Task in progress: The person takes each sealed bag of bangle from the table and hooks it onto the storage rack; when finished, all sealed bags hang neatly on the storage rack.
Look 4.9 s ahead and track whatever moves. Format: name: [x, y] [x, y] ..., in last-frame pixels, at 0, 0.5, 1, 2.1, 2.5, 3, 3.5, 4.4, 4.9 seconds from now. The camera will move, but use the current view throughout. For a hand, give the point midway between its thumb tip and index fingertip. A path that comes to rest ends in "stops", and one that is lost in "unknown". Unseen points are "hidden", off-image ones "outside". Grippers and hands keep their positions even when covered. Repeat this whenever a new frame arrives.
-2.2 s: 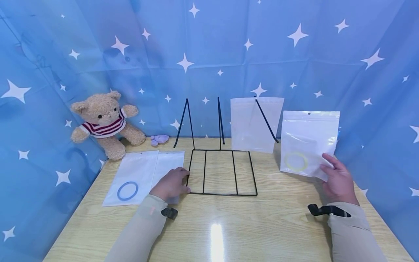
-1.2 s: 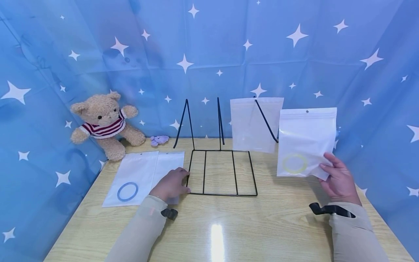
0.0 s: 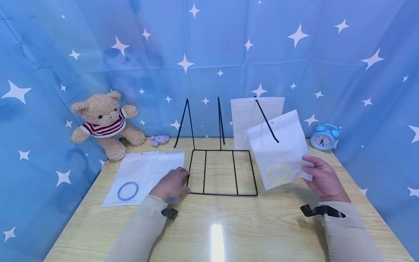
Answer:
white sealed bag with yellow bangle: [280, 151] [270, 154] [263, 155] [254, 159] [250, 160] [245, 163] [241, 164] [236, 162] [232, 165]
right hand: [308, 161] [300, 163] [296, 165] [288, 168] [286, 170] [285, 173] [280, 173] [269, 176] [260, 180]

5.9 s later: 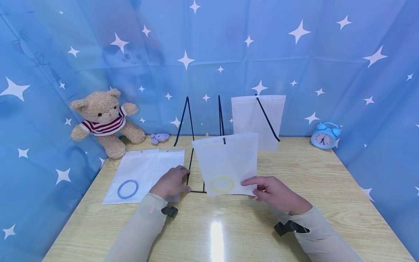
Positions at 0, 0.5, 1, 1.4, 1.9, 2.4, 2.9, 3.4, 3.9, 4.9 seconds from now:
white sealed bag with yellow bangle: [228, 164] [227, 164] [227, 163] [227, 161] [227, 160] [228, 157] [229, 153] [229, 149] [229, 146] [230, 141]
right hand: [253, 188] [253, 187] [253, 186] [252, 186] [253, 185] [254, 183] [255, 182] [255, 179] [255, 178] [256, 175]

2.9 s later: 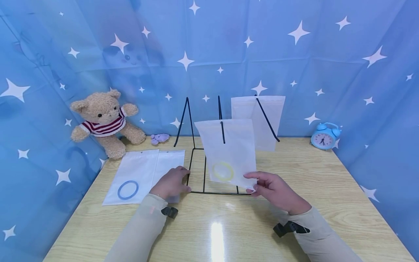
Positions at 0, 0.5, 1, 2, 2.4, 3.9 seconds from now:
white sealed bag with yellow bangle: [228, 154] [229, 150] [229, 146] [230, 141] [230, 139] [221, 126]
right hand: [255, 182] [255, 180] [255, 178] [256, 175] [256, 175] [261, 169]

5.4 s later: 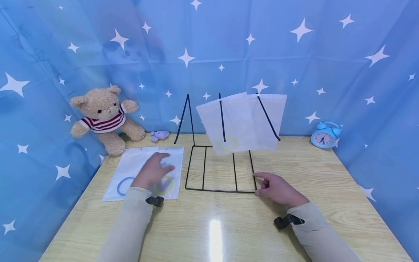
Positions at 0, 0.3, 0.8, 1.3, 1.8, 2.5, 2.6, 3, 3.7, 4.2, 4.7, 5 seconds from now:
white sealed bag with blue bangle: [132, 172] [132, 172] [132, 172] [132, 172] [136, 173] [141, 173] [142, 172] [145, 173] [148, 173] [149, 173] [150, 169] [152, 168]
left hand: [176, 161] [151, 155] [128, 161] [126, 166] [123, 165] [124, 166] [125, 165] [133, 164] [136, 165] [137, 165] [138, 160] [140, 158]

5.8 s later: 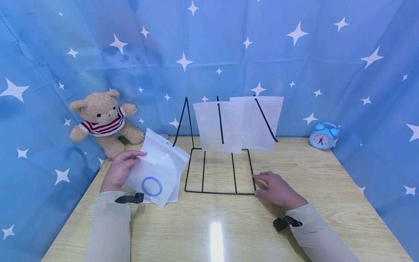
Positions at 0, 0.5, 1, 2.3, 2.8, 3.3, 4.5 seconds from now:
white sealed bag with blue bangle: [157, 167] [160, 166] [161, 166] [170, 162] [172, 159] [178, 162] [181, 160]
left hand: [148, 157] [148, 155] [147, 155] [157, 152] [159, 155] [166, 159] [172, 171]

